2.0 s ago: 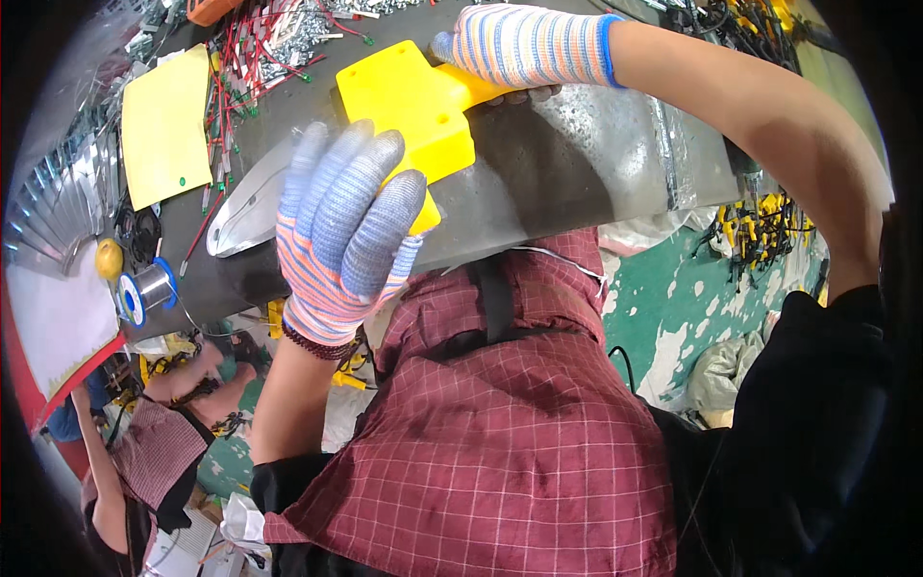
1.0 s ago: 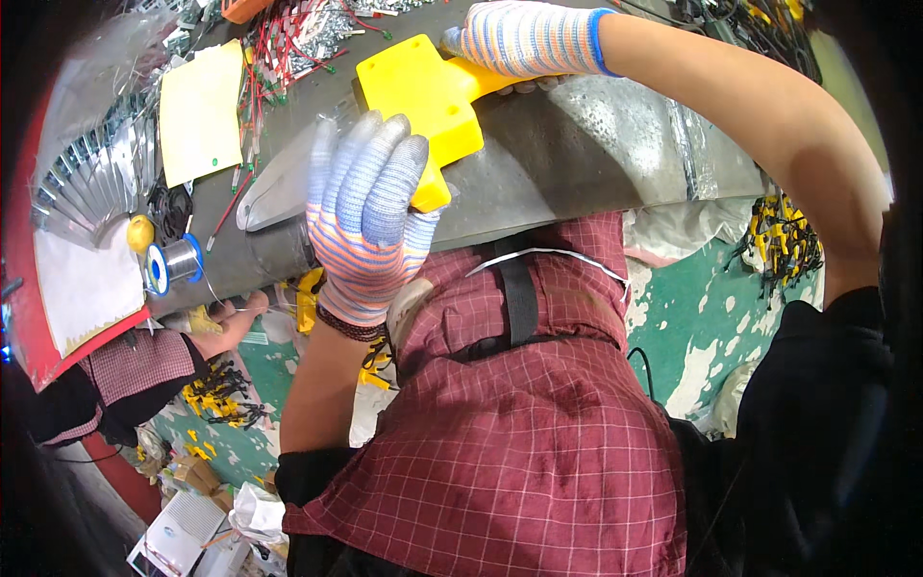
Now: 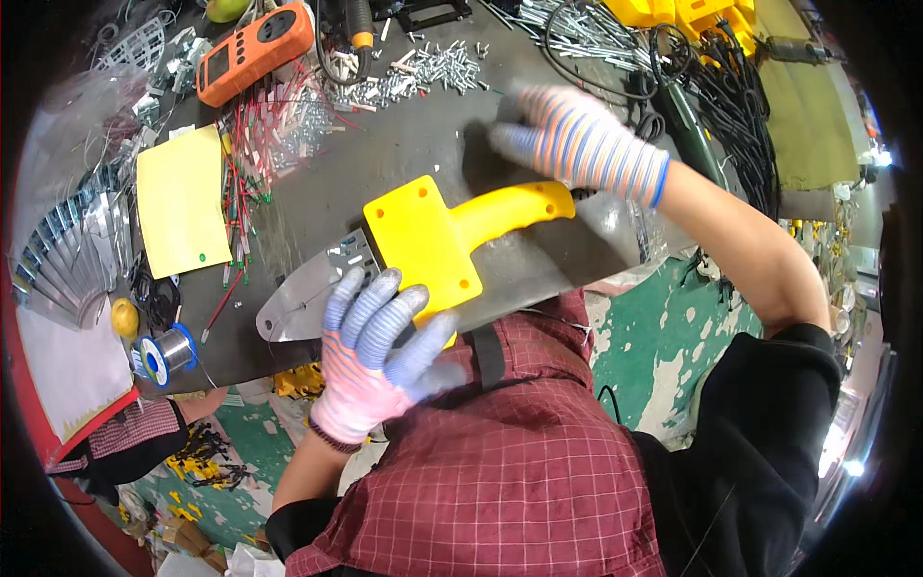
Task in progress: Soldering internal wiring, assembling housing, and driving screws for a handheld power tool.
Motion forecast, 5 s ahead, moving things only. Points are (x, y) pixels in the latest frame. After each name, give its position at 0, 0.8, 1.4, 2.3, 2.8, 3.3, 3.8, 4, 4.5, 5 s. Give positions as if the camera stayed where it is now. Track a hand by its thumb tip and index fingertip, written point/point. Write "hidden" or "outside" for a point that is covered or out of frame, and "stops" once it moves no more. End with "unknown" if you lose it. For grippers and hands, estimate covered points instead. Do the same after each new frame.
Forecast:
left hand: (446, 347)/(447, 315) (447, 94)/(453, 78) (361, 199)/(360, 186) (371, 218)/(368, 195) (361, 218)/(364, 203) (412, 134)/(413, 120) (434, 89)/(431, 80) (422, 86)/(428, 68) (396, 88)/(410, 70) (418, 119)/(434, 99)
right hand: (498, 141)/(504, 126) (523, 88)/(525, 77) (477, 98)/(459, 85) (435, 271)/(428, 244) (446, 320)/(425, 309) (475, 97)/(450, 78) (494, 274)/(491, 247) (490, 297)/(481, 269) (479, 112)/(473, 92) (499, 57)/(494, 57)

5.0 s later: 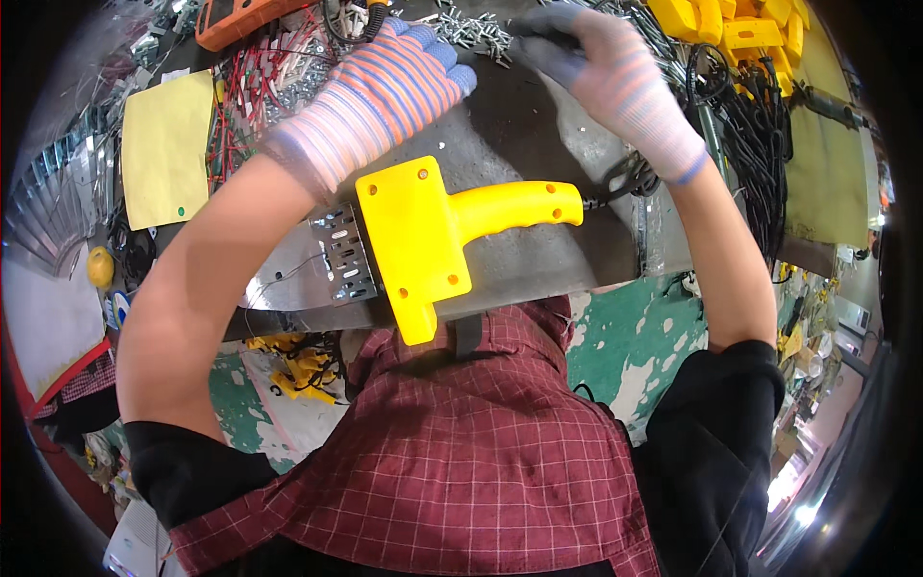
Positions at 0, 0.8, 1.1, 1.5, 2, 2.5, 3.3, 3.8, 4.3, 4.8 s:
yellow power tool with metal heating plate and cord: (414, 232) (414, 232) (440, 276) (456, 275) (464, 235) (464, 235) (464, 235) (441, 279) (445, 275) (451, 223)
dark green electric screwdriver: (715, 174) (715, 174) (715, 174) (715, 174) (715, 174) (715, 174) (715, 174) (715, 174) (715, 174) (702, 150)
long silver bolt: hidden hidden hidden hidden hidden hidden (533, 241) (493, 266) hidden hidden
left hand: (430, 89)/(451, 71) (538, 185)/(539, 170) (510, 215)/(527, 177) (506, 223)/(530, 176) (550, 103)/(553, 83) (589, 46)/(585, 28) (469, 123)/(489, 97) (489, 198)/(509, 182) (477, 171)/(462, 166) (504, 242)/(513, 174)
right hand: (533, 40)/(527, 39) (551, 234)/(563, 209) (559, 240)/(556, 219) (553, 241)/(557, 223) (649, 97)/(659, 85) (626, 71)/(630, 53) (568, 254)/(578, 227) (528, 276)/(541, 253) (462, 319)/(465, 266) (697, 179)/(719, 152)

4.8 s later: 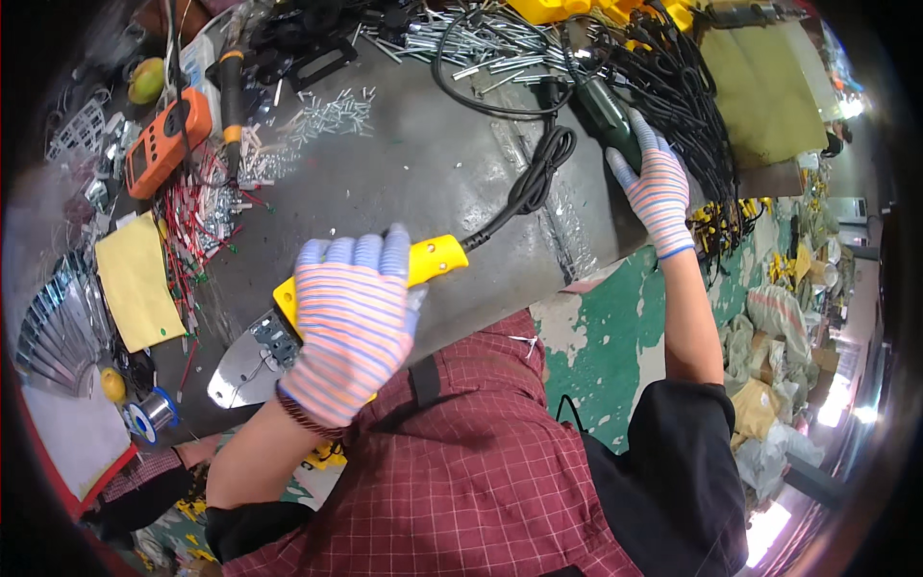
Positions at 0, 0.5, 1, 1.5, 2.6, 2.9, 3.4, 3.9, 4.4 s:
yellow power tool with metal heating plate and cord: (353, 296) (316, 308) (318, 308) (322, 312) (380, 342) (376, 348) (380, 358) (388, 345) (384, 344)
dark green electric screwdriver: (611, 123) (595, 214) (473, 196) (539, 264) (435, 434) (230, 444) (227, 422) (235, 496) (230, 378)
left hand: (414, 294)/(399, 233) (428, 281)/(399, 224) (432, 295)/(410, 249) (429, 278)/(407, 225) (364, 344)/(355, 302) (372, 337)/(356, 313) (371, 332)/(346, 319) (367, 335)/(361, 301) (367, 338)/(357, 294)
right hand: (615, 154)/(630, 116) (581, 201)/(604, 30) (516, 256)/(461, 135) (540, 275)/(534, 59) (431, 408)/(383, 87) (310, 526)/(208, 402) (247, 430)/(257, 340) (303, 498)/(178, 263) (258, 392)/(220, 227)

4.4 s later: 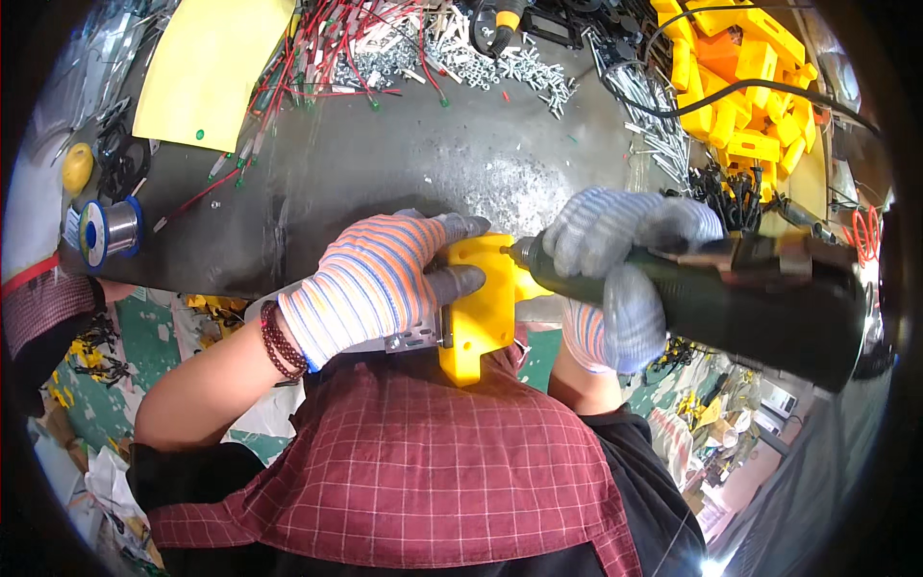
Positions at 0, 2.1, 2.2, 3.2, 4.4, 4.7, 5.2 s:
yellow power tool with metal heating plate and cord: (483, 296) (493, 211) (495, 213) (512, 237) stops
dark green electric screwdriver: (692, 296) (708, 382) (710, 373) (713, 294) (640, 288) stops
left hand: (466, 281)/(465, 234) (503, 284)/(486, 240) (502, 283)/(490, 239) (479, 317)/(479, 289) (439, 212)/(449, 177) (462, 90)/(465, 71) (431, 228)/(426, 216)
right hand: (685, 316)/(704, 181) (686, 439)/(783, 300) (671, 422)/(743, 303) (830, 299)/(807, 211) (699, 284)/(681, 249) (699, 277)/(681, 248) (702, 275)/(682, 246)

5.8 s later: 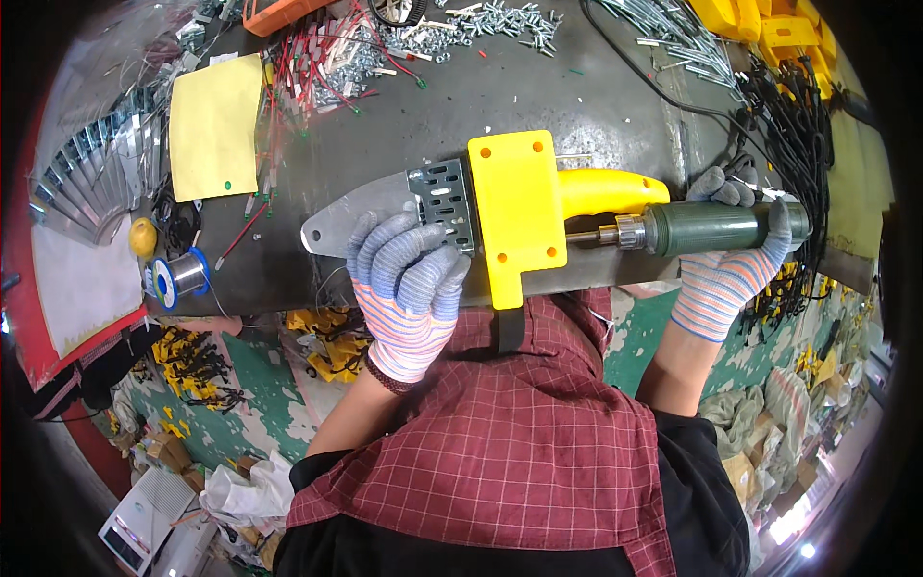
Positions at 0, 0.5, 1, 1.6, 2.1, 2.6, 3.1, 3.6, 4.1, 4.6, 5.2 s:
dark green electric screwdriver: (710, 228) (707, 233) (707, 232) (739, 209) (715, 168) (698, 161) (696, 157) (695, 159) (698, 163) (703, 177) (702, 174)
left hand: (465, 265)/(453, 255) (462, 262)/(453, 257) (461, 261)/(457, 247) (415, 221)/(406, 201) (439, 195)/(432, 172) (430, 171)/(425, 150) (428, 63)/(425, 62) (427, 129)/(418, 112) (427, 182)/(422, 173) (437, 198)/(433, 187) (440, 190)/(440, 173)
right hand: (783, 203)/(755, 191) (780, 217)/(756, 191) (784, 214)/(755, 187) (810, 201)/(778, 161) (784, 147)/(749, 119) (767, 138)/(742, 126) (760, 129)/(735, 116) (762, 135)/(741, 133) (765, 137)/(737, 129) (775, 161)/(743, 137) (773, 154)/(751, 149)

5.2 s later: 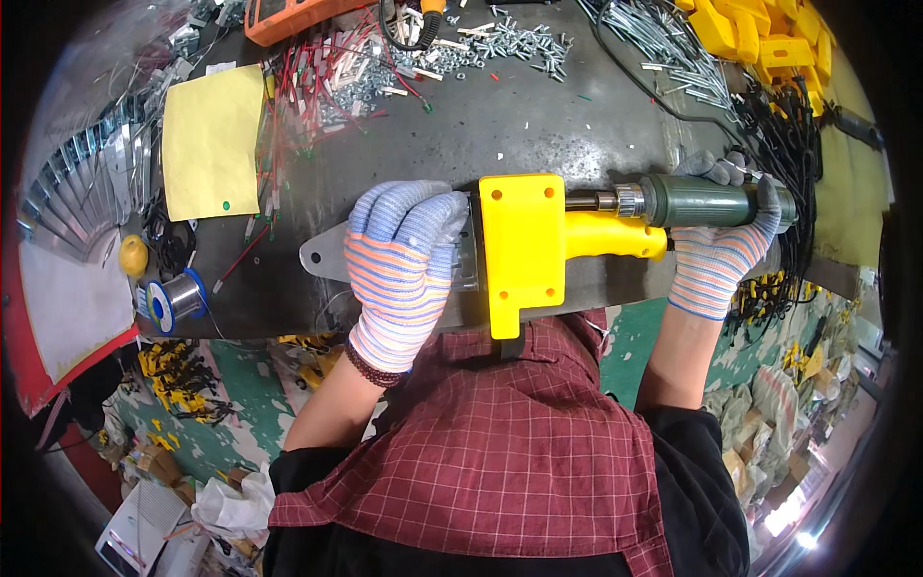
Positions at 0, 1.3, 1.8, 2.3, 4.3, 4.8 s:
yellow power tool with metal heating plate and cord: (522, 241) (420, 299) (318, 305) (349, 242) (333, 258) (330, 264)
dark green electric screwdriver: (702, 202) (761, 212) hidden hidden hidden hidden
left hand: (453, 217)/(455, 201) (394, 370)/(360, 269) (342, 363)/(361, 270) (317, 304)/(312, 259) (306, 303)/(275, 278) (304, 318)/(281, 294)
right hand: (768, 182)/(747, 176) (673, 167)/(691, 133) outside outside outside outside

